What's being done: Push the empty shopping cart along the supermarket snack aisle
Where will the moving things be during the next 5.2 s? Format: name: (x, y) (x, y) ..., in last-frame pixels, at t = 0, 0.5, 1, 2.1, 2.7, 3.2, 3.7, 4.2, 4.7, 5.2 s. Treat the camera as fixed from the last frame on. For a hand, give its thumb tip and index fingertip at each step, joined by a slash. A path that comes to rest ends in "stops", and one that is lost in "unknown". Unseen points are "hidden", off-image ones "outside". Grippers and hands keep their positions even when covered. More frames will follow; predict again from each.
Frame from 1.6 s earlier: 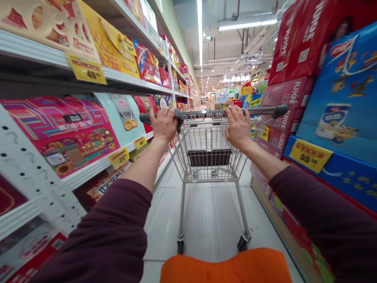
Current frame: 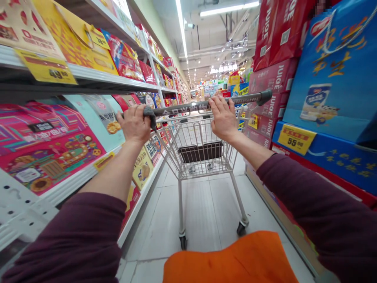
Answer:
dark gray cloth: (150, 116) (192, 113) (173, 113) (201, 110) (195, 113) (237, 104) (223, 105) (218, 107) (243, 103) (213, 109)
left hand: (150, 115)/(150, 104) (187, 113)/(191, 99) (172, 116)/(174, 101) (187, 122)/(180, 101) (187, 119)/(184, 102) (197, 118)/(190, 96) (204, 120)/(200, 95) (203, 119)/(199, 94) (202, 120)/(199, 94) (197, 122)/(196, 96)
right hand: (214, 120)/(205, 97) (214, 120)/(205, 97) (212, 121)/(205, 97) (204, 112)/(194, 98) (196, 111)/(187, 100) (236, 101)/(231, 92) (222, 105)/(215, 96) (220, 101)/(215, 94) (242, 96)/(236, 91) (214, 108)/(206, 98)

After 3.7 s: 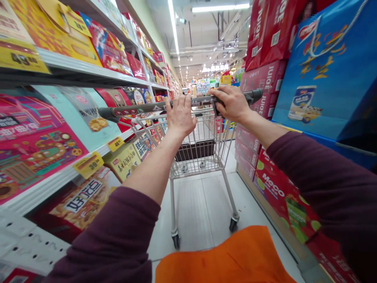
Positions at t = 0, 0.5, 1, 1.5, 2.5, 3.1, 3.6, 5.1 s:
dark gray cloth: (216, 103) (212, 105) (236, 101) (206, 107) (221, 104) (217, 103) (224, 106) (204, 108)
left hand: (197, 118)/(193, 92) (196, 117)/(192, 91) (195, 118)/(192, 90) (190, 120)/(189, 93) (195, 128)/(188, 91) (187, 122)/(187, 95) (189, 122)/(192, 97) (177, 123)/(175, 97)
right hand: (216, 103)/(208, 94) (214, 99)/(208, 92) (235, 95)/(229, 89) (208, 105)/(199, 95) (218, 100)/(212, 87) (217, 102)/(212, 93) (196, 107)/(189, 95) (206, 106)/(199, 95)

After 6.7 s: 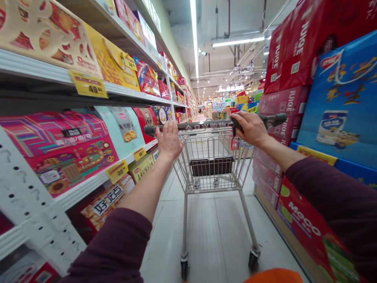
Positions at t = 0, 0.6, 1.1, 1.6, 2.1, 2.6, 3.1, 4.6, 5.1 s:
dark gray cloth: (235, 124) (225, 124) (231, 123) (217, 126) (222, 125) (226, 125) (210, 126) (245, 123) (210, 129)
right hand: (233, 128)/(228, 117) (202, 127)/(194, 120) (230, 128)/(227, 115) (219, 129)/(212, 119) (222, 129)/(217, 116) (228, 130)/(221, 117) (212, 130)/(205, 117) (244, 127)/(241, 114) (213, 129)/(205, 119)

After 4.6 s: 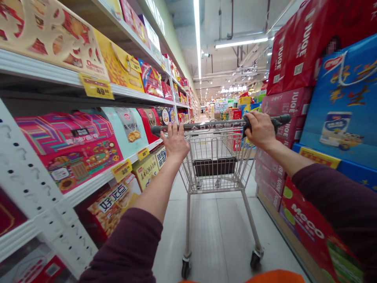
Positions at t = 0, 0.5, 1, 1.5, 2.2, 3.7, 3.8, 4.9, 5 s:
dark gray cloth: (247, 124) (213, 129) (233, 125) (225, 126) (214, 127) (183, 130) (174, 129) (193, 129) (195, 127)
left hand: (185, 141)/(183, 122) (184, 141)/(181, 123) (185, 141)/(181, 123) (218, 127)/(221, 111) (210, 127)/(212, 120) (183, 130)/(180, 122) (171, 132)/(173, 119) (193, 136)/(189, 118) (193, 135)/(192, 118)
right hand: (246, 128)/(243, 115) (215, 130)/(208, 120) (234, 129)/(230, 116) (214, 128)/(212, 110) (228, 135)/(227, 117) (224, 138)/(225, 118) stops

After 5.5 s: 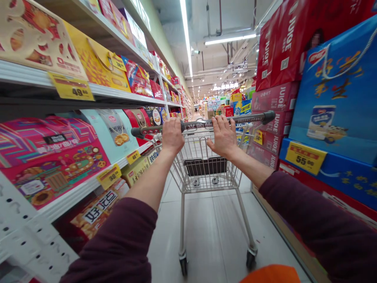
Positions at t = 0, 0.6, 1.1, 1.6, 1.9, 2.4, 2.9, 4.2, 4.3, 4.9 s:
metal wire shopping cart: (206, 161) (203, 163) (196, 166) (197, 172) (195, 175) (195, 187) (193, 200) (200, 192) (198, 193) (190, 201)
dark gray cloth: (182, 126) (191, 124) (168, 129) (204, 130) (202, 129) (125, 143) (87, 167) (135, 170) (132, 170) (140, 166)
left hand: (181, 132)/(182, 118) (187, 127)/(190, 120) (165, 132)/(167, 121) (196, 133)/(206, 119) (195, 133)/(204, 122) (122, 146)/(128, 127) (122, 162)/(133, 147) (157, 165)/(163, 152) (152, 165)/(157, 149) (132, 173)/(143, 156)
right hand: (209, 138)/(210, 117) (236, 129)/(237, 114) (192, 143)/(193, 122) (204, 148)/(204, 122) (202, 148)/(207, 123) (161, 170)/(156, 139) (129, 185)/(128, 156) (170, 181)/(163, 163) (166, 177)/(159, 162) (140, 171)/(137, 159)

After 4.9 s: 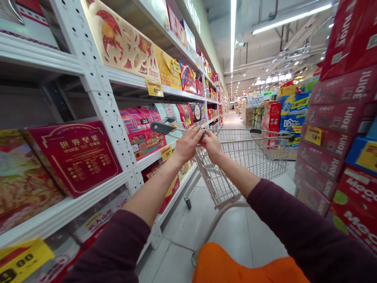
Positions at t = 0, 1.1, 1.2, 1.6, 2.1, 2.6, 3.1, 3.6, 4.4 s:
metal wire shopping cart: (234, 166) (230, 162) (230, 161) (229, 162) (236, 169) (235, 173) (239, 174) (240, 174) (243, 175)
dark gray cloth: (200, 135) (189, 132) (177, 126) (170, 136) (178, 130) (189, 146) (175, 151) (175, 140) (170, 142)
left hand: (195, 138)/(203, 129) (185, 136)/(189, 131) (177, 131)/(181, 125) (184, 136)/(188, 129) (174, 134)/(179, 125) (184, 148)/(191, 142) (188, 151)/(193, 143) (170, 143)/(176, 135) (164, 148)/(168, 135)
right hand: (200, 138)/(198, 130) (206, 148)/(203, 135) (208, 149)/(205, 137) (208, 151)/(207, 141) (209, 159)/(205, 143) (202, 164)/(197, 146) (202, 165)/(198, 148) (205, 166)/(200, 149) (206, 166)/(201, 149)

